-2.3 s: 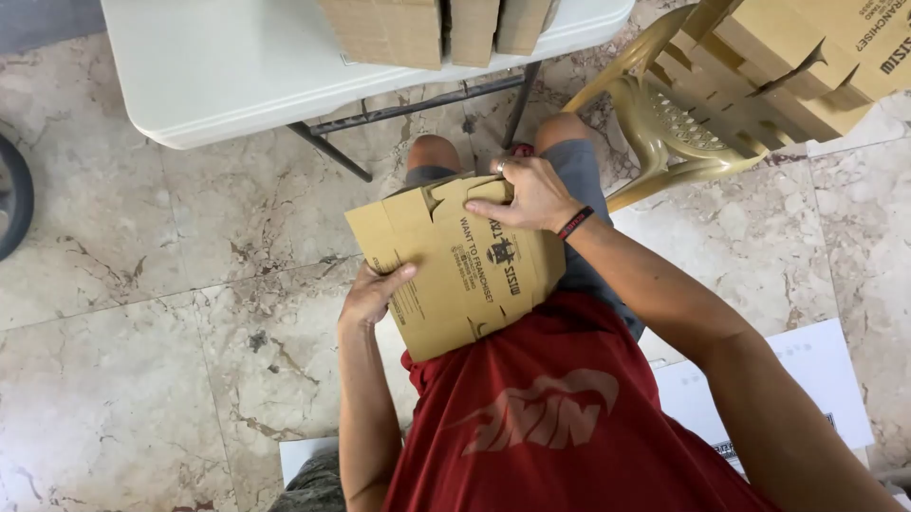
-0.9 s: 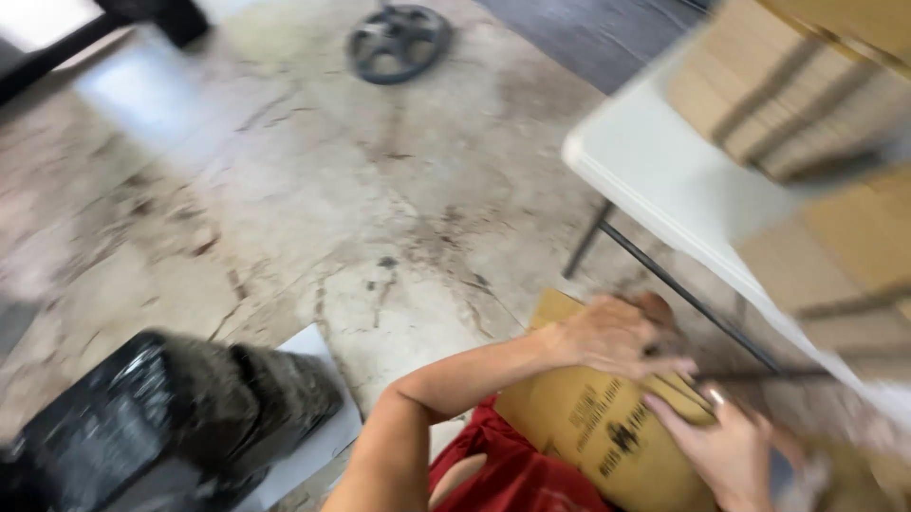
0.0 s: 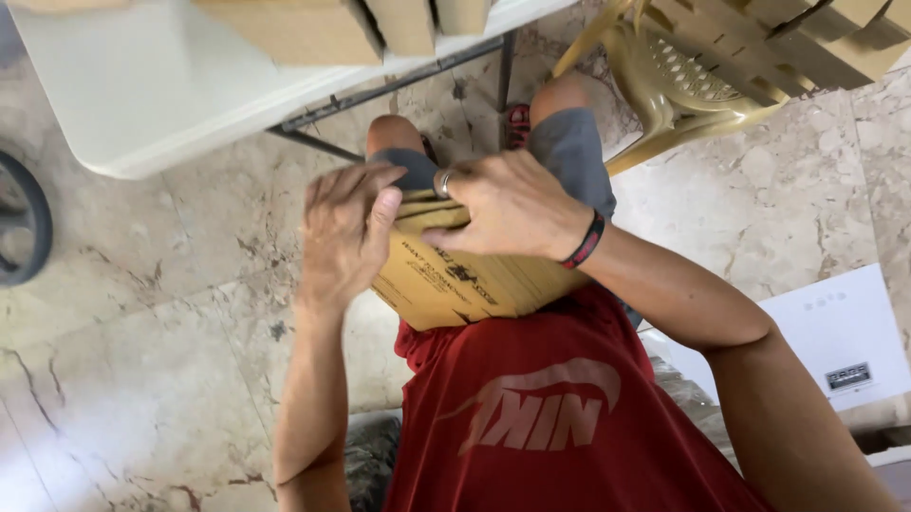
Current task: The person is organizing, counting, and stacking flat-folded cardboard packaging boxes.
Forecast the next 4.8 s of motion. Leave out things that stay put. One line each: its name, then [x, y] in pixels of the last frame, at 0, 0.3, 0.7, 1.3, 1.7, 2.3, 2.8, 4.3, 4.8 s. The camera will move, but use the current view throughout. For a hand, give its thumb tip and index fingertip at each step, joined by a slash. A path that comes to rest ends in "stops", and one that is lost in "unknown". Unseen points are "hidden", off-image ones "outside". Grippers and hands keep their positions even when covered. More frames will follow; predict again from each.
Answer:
bundle of flat brown printed cardboard boxes: [470, 270] [466, 277] [463, 269] [455, 285] [456, 289] [448, 269] stops
left hand: [391, 185]/[404, 177] [358, 193]/[381, 240] [337, 189]/[365, 238] [314, 215]/[358, 261] [314, 220]/[359, 264] [313, 212]/[352, 257] [308, 217]/[347, 262] [319, 210]/[351, 254] [317, 214]/[351, 256]
right hand: [422, 236]/[453, 212] [406, 275]/[443, 229] [571, 195]/[504, 207] [518, 294]/[494, 282] [522, 297]/[492, 281] [511, 290]/[491, 257] [514, 285]/[488, 254] [491, 268]/[455, 239] [490, 276]/[455, 238]

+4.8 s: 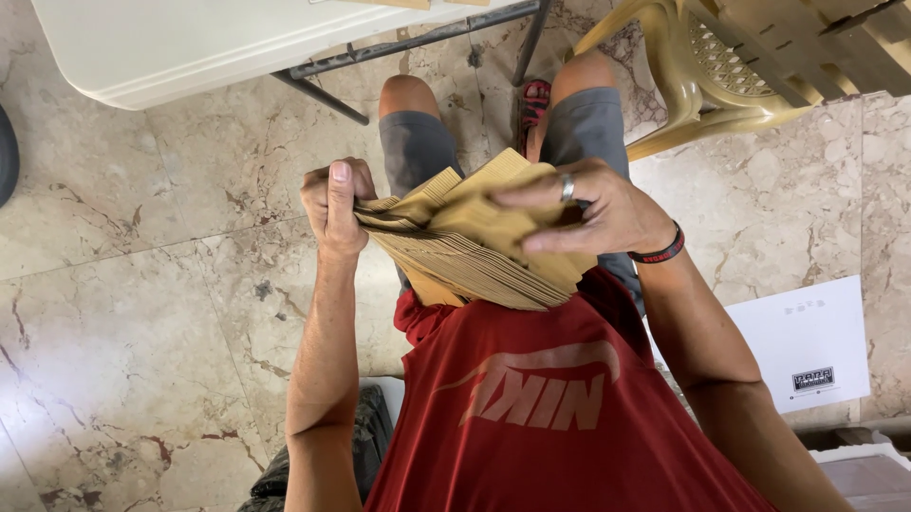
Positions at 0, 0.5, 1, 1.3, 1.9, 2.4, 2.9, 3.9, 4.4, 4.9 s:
bundle of flat brown printed cardboard boxes: [477, 235] [474, 235] [475, 233] [468, 226] [466, 227] [461, 231] [460, 234] [454, 229] stops
right hand: [524, 249]/[495, 206] [516, 280]/[494, 223] [513, 222]/[493, 179] [519, 239]/[488, 191] [513, 269]/[487, 193] [488, 297]/[470, 202] [489, 228]/[486, 177] [488, 276]/[459, 201] [479, 289]/[452, 197] [481, 279]/[457, 207]

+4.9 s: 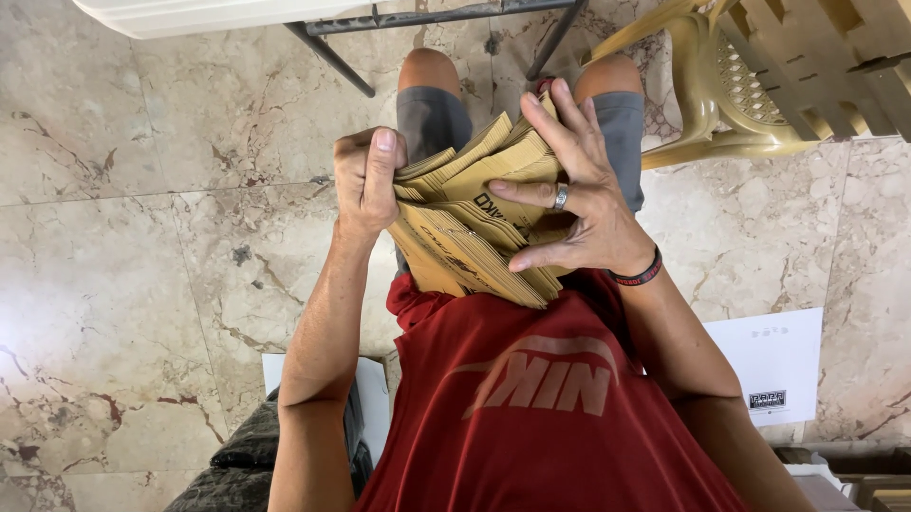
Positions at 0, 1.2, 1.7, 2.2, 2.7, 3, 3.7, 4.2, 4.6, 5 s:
left hand: [386, 133]/[384, 184] [396, 130]/[396, 183] [392, 138]/[392, 188] [402, 132]/[396, 189] [395, 140]/[398, 189] [396, 141]/[396, 191] [407, 134]/[400, 192] stops
right hand: [505, 267]/[491, 189] [498, 261]/[481, 188] [503, 262]/[480, 196] [502, 247]/[475, 193] [490, 267]/[476, 193] [496, 265]/[479, 198] [489, 296]/[465, 207] [490, 271]/[471, 208] [482, 217]/[466, 206] [486, 281]/[470, 212]

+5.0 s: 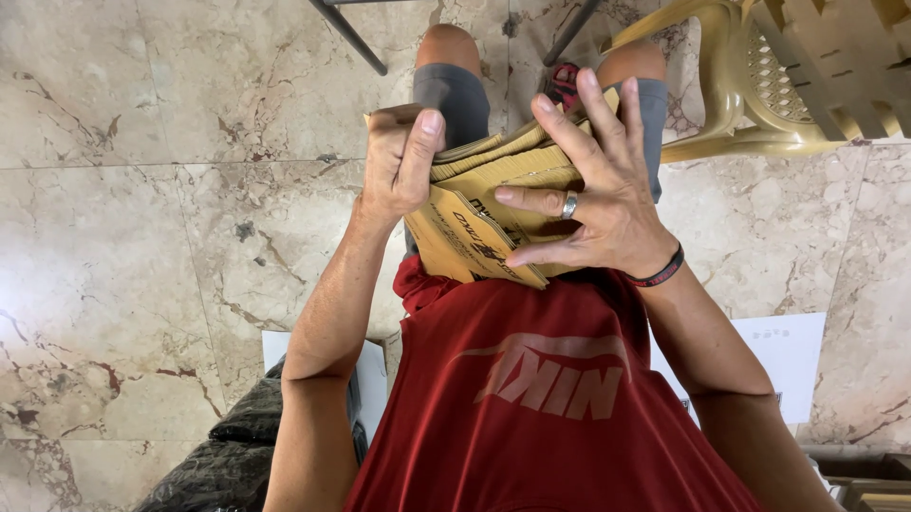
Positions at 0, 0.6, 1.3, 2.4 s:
bundle of flat brown printed cardboard boxes: [498, 199] [500, 198] [515, 188] [590, 55]
left hand: [432, 114]/[425, 169] [432, 121]/[423, 170] [414, 89]/[429, 134] [369, 81]/[331, 20]
right hand: [504, 265]/[491, 193] [511, 260]/[497, 195] [630, 212]/[664, 87] [685, 189]/[760, 25]

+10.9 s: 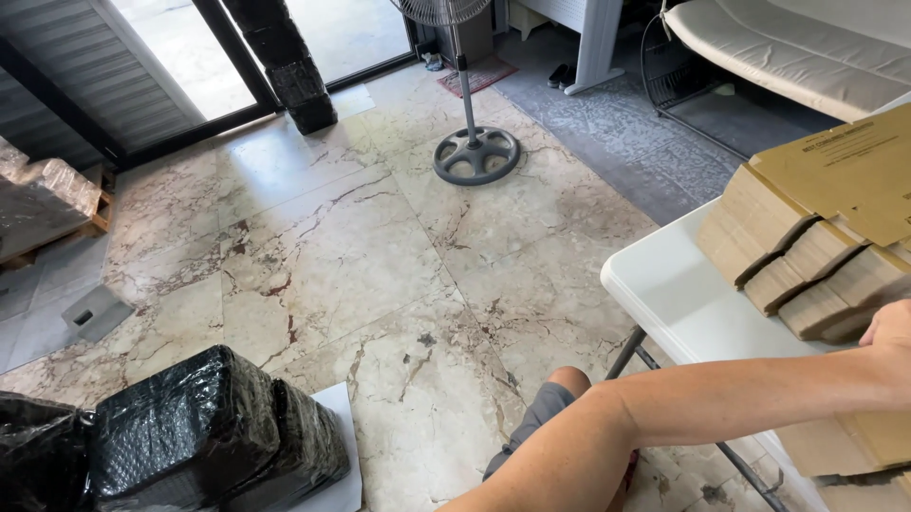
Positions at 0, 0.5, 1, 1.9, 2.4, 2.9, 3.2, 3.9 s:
bundle of flat brown printed cardboard boxes: [880, 434] [884, 435] outside outside outside outside outside outside
left hand: [898, 366]/[909, 360] [904, 372]/outside outside outside outside outside outside outside

